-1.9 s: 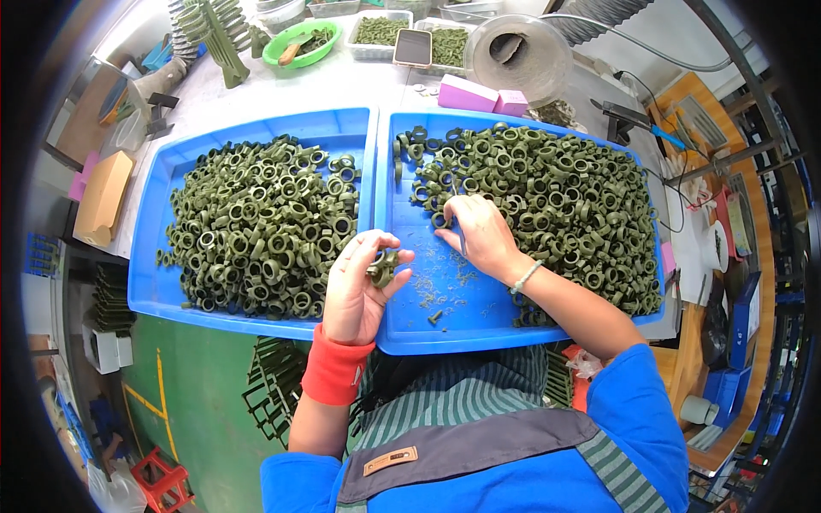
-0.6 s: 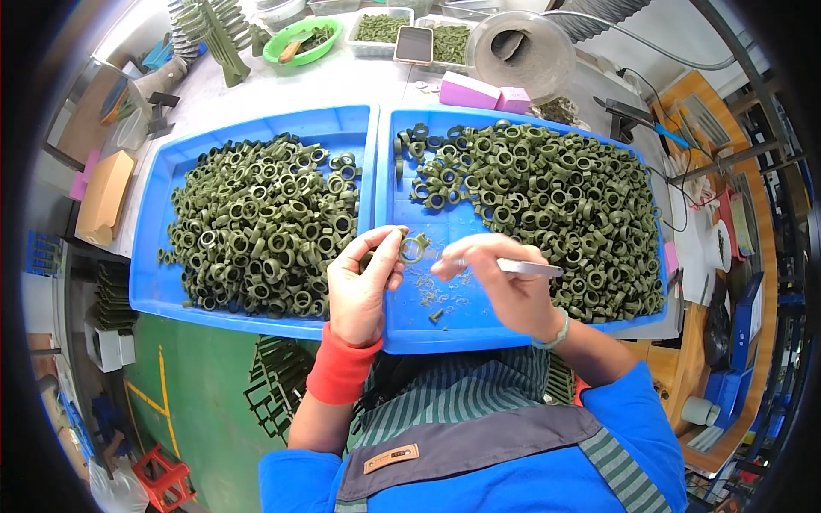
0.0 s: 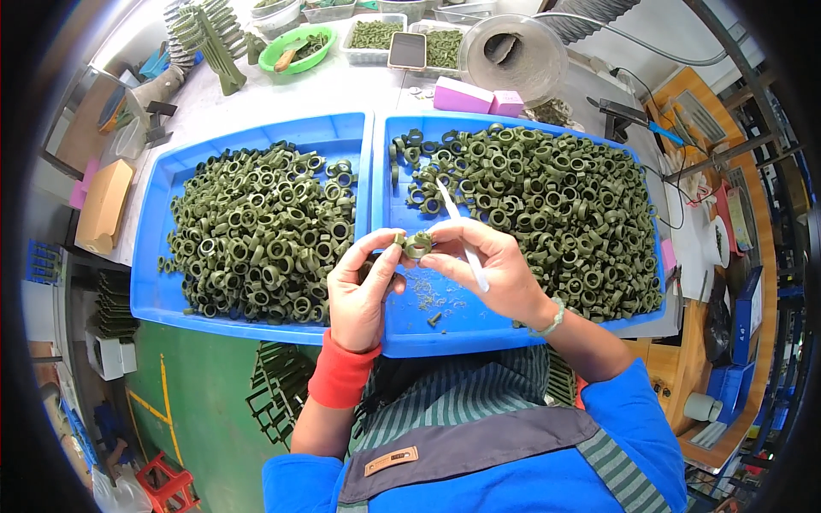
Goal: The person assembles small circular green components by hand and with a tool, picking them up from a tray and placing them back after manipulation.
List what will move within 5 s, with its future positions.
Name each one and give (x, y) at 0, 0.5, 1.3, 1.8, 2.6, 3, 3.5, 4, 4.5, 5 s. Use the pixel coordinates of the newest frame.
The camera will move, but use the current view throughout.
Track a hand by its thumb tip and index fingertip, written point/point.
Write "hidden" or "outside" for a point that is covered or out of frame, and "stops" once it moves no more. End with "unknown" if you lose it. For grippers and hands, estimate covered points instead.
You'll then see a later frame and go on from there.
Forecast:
metal scalpel knife: (462, 233) (470, 232) (454, 187) (457, 228) (471, 229) (472, 230) (498, 216) (496, 231) (504, 227) (439, 208)
green plastic ring: (416, 245) (420, 245) (402, 243) (410, 273) (404, 281) (408, 280) (403, 287) (404, 294) (395, 276) (356, 290)
green plastic ring: hidden hidden (446, 208) (428, 240) (423, 242) (427, 243) (421, 262) (425, 273) (409, 251) (367, 268)
left hand: (392, 251)/(398, 232) (401, 258)/(401, 234) (378, 254)/(377, 227) (408, 255)/(413, 238) (405, 256)/(411, 237) (413, 263)/(411, 241) (404, 261)/(413, 248) (409, 269)/(419, 257) (387, 252)/(396, 239) (353, 245)/(369, 239)
right hand: (437, 249)/(429, 238) (439, 248)/(435, 232) (448, 207)/(448, 198) (439, 244)/(436, 231) (439, 260)/(460, 242) (440, 253)/(452, 243) (483, 221)/(467, 225) (472, 248)/(463, 253) (470, 223)/(454, 215) (425, 225)/(429, 205)

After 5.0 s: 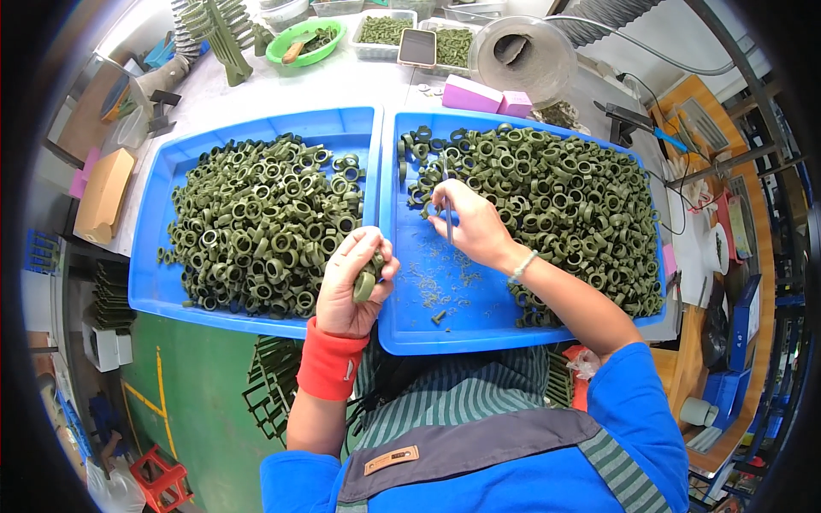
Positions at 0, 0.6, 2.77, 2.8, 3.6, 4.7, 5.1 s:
metal scalpel knife: (448, 205) (472, 227) (473, 218) (473, 218) (450, 201) (467, 222) (466, 239)
green plastic ring: (364, 285) (402, 297) hidden hidden hidden hidden hidden
green plastic ring: (376, 263) (412, 272) hidden hidden hidden hidden hidden
green plastic ring: (432, 209) (432, 240) hidden hidden hidden hidden hidden
green plastic ring: hidden hidden (432, 235) (433, 235) (426, 236) (398, 244) (397, 265)
green plastic ring: hidden hidden hidden hidden hidden (441, 221) (431, 247)
left hand: (363, 239)/(378, 234) (414, 247)/(418, 236) (413, 253)/(413, 228) (415, 255)/(415, 229) (411, 259)/(411, 242) (379, 243)/(390, 234) (425, 259)/(429, 246)
right hand: (433, 222)/(439, 202) (448, 250)/(451, 231) (447, 242)/(453, 221) (445, 244)/(452, 223) (444, 201)/(441, 192) (444, 240)/(450, 214) (440, 265)/(449, 235)

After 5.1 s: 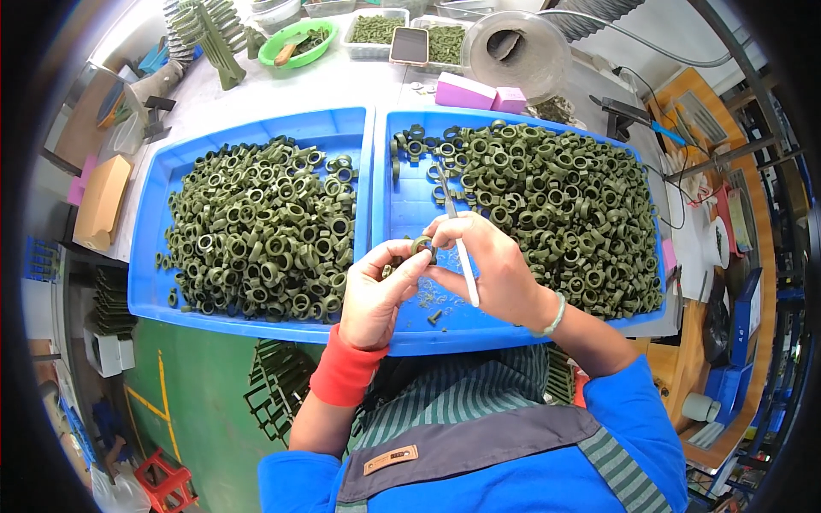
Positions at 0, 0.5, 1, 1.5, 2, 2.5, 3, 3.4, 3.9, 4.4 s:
metal scalpel knife: (458, 239) (466, 257) (471, 238) (437, 234) (450, 278) (405, 294) (419, 296) (458, 228) (499, 227) (486, 280)
green plastic ring: (390, 267) (378, 270) (387, 275) (358, 271) hidden hidden hidden hidden hidden hidden
green plastic ring: (423, 248) (423, 249) (430, 250) (368, 258) (358, 275) (353, 289) (361, 291) (377, 278) (365, 274) (364, 275)
green plastic ring: (414, 245) (414, 245) (414, 245) (414, 245) (414, 245) (404, 313) (416, 316) (431, 260) (418, 255) (415, 242)
left hand: (418, 260)/(422, 247) (409, 258)/(410, 228) (419, 266)/(416, 243) (359, 245)/(367, 234) (359, 237)/(365, 226) (347, 239)/(357, 239) (361, 242)/(369, 243) (408, 263)/(412, 247) (401, 256)/(404, 248) (398, 251)/(399, 244)
right hand: (432, 265)/(441, 236) (451, 267)/(453, 261) (441, 254)/(452, 239) (426, 250)/(425, 233) (437, 297)/(434, 277) (408, 321)/(403, 297) (419, 329)/(415, 303) (430, 258)/(438, 244) (476, 232)/(465, 238) (448, 281)/(450, 265)

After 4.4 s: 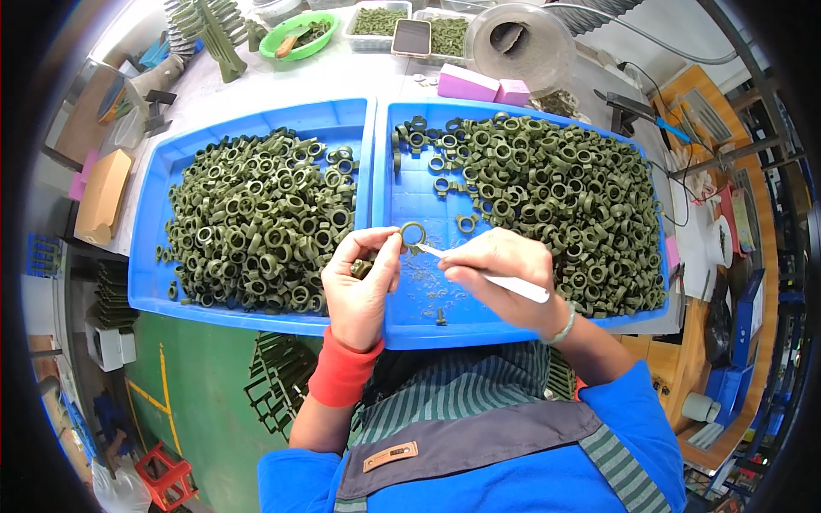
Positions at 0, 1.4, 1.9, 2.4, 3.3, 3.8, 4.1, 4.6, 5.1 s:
metal scalpel knife: (485, 273) (475, 223) (471, 234) (452, 212) (458, 211) (439, 234) (496, 208) (490, 241) (490, 238)
green plastic ring: (413, 235) (390, 247) (378, 267) hidden hidden hidden hidden hidden hidden
green plastic ring: (466, 224) (465, 226) (425, 242) (410, 244) hidden hidden hidden hidden hidden
green plastic ring: (441, 185) (441, 185) (441, 185) (437, 195) (428, 214) (409, 254) (398, 246) stops
left hand: (396, 244)/(397, 237) (367, 233)/(385, 223) (417, 258)/(415, 241) (397, 247)/(407, 233) (294, 200)/(279, 181) (385, 238)/(400, 243) (371, 231)/(395, 244) (375, 233)/(394, 238) (375, 234)/(388, 227)
right hand: (447, 275)/(449, 258) (464, 238)/(464, 217) (443, 257)/(446, 232) (448, 228)/(440, 212) (440, 233)/(447, 210) (432, 262)/(430, 245) (483, 209)/(460, 210) (462, 246)/(454, 238) (460, 239)/(452, 236)

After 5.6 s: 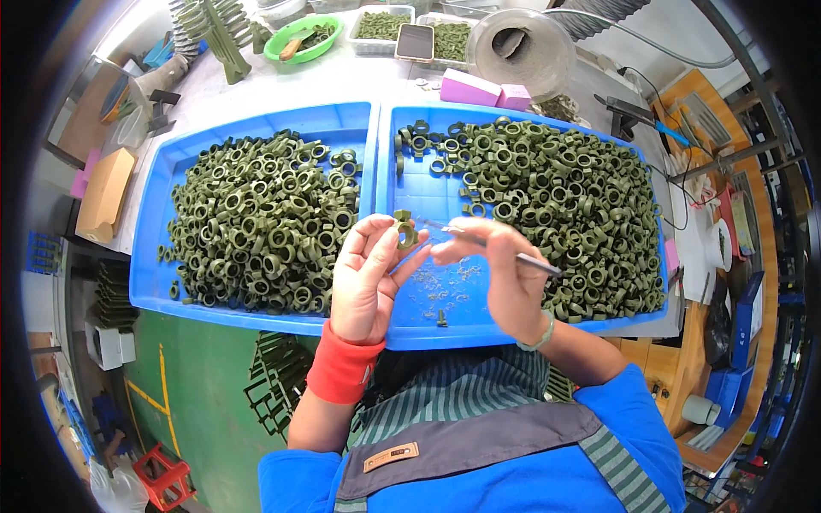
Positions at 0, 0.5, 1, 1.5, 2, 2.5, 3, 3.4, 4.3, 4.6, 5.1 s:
metal scalpel knife: (494, 248) (476, 224) (488, 205) (469, 217) (461, 219) (484, 232) (463, 217) (467, 216) (488, 265) (456, 294) (460, 227)
green plastic ring: (404, 232) (416, 246) (391, 258) (387, 280) (385, 274) (382, 269) (376, 269) hidden hidden hidden hidden
green plastic ring: hidden hidden hidden (447, 210) (432, 227) (433, 240) (419, 246) (410, 245) (409, 231) (410, 227) (376, 258)
green plastic ring: hidden hidden (478, 208) (440, 241) (440, 241) (439, 240) (439, 239) (441, 234) stops
left hand: (392, 236)/(389, 218) (426, 266)/(391, 215) (384, 238)/(391, 223) (396, 245)/(399, 246) (410, 247)/(411, 223) (418, 256)/(418, 235) (409, 255)/(407, 232) (397, 246)/(401, 227) (392, 240)/(396, 225) (394, 240)/(393, 226) (365, 233)/(377, 227)
right hand: (478, 237)/(450, 230) (448, 240)/(445, 223) (473, 218)/(482, 202) (467, 229)/(464, 216) (435, 244)/(445, 220) (451, 247)/(461, 234) (445, 244)/(453, 222) (453, 226)/(450, 214) (452, 258)/(454, 246) (433, 286)/(432, 265) (448, 246)/(452, 221)

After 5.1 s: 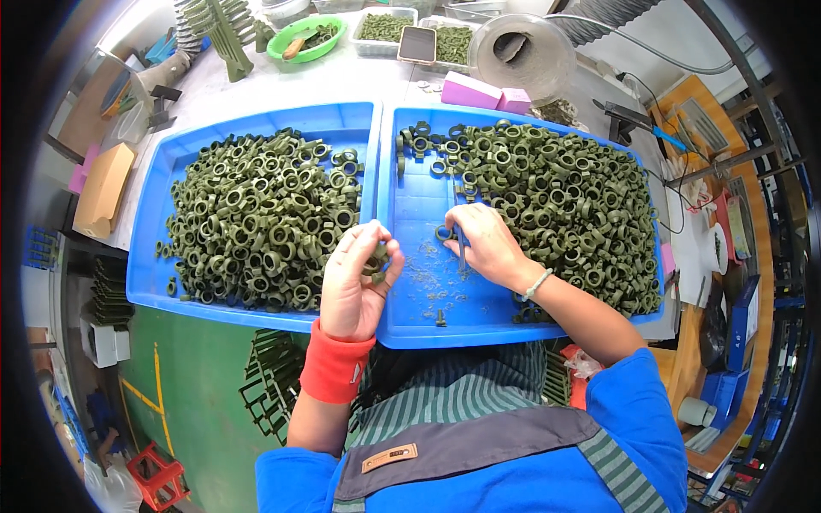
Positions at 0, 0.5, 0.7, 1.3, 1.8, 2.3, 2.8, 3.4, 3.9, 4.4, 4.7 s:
metal scalpel knife: (458, 228) (472, 235) (472, 237) (460, 195) (451, 187) (457, 193) (470, 220) (504, 201) (498, 251) (503, 248) (475, 242)
green plastic ring: (444, 233) (426, 243) (425, 242) (404, 243) (385, 254) hidden hidden hidden hidden hidden hidden
green plastic ring: hidden hidden hidden hidden (445, 184) (443, 202) (427, 240) (424, 250) (422, 249) (416, 236) (430, 241)
left hand: (365, 233)/(377, 227) (418, 254)/(421, 239) (414, 249)/(419, 232) (389, 244)/(396, 220) (366, 237)/(379, 231) (391, 236)/(401, 235) (409, 239)/(419, 237) (410, 252)/(419, 239) (412, 251)/(418, 234) (405, 244)/(406, 225) (407, 243)/(416, 225)
right hand: (445, 247)/(450, 222) (440, 262)/(450, 236) (445, 256)/(453, 240) (454, 191)/(453, 179) (444, 196)/(448, 178) (444, 214)/(450, 197) (444, 239)/(451, 226) (486, 204)/(469, 209) (461, 256)/(463, 248) (460, 243)/(455, 220) (448, 252)/(444, 232)

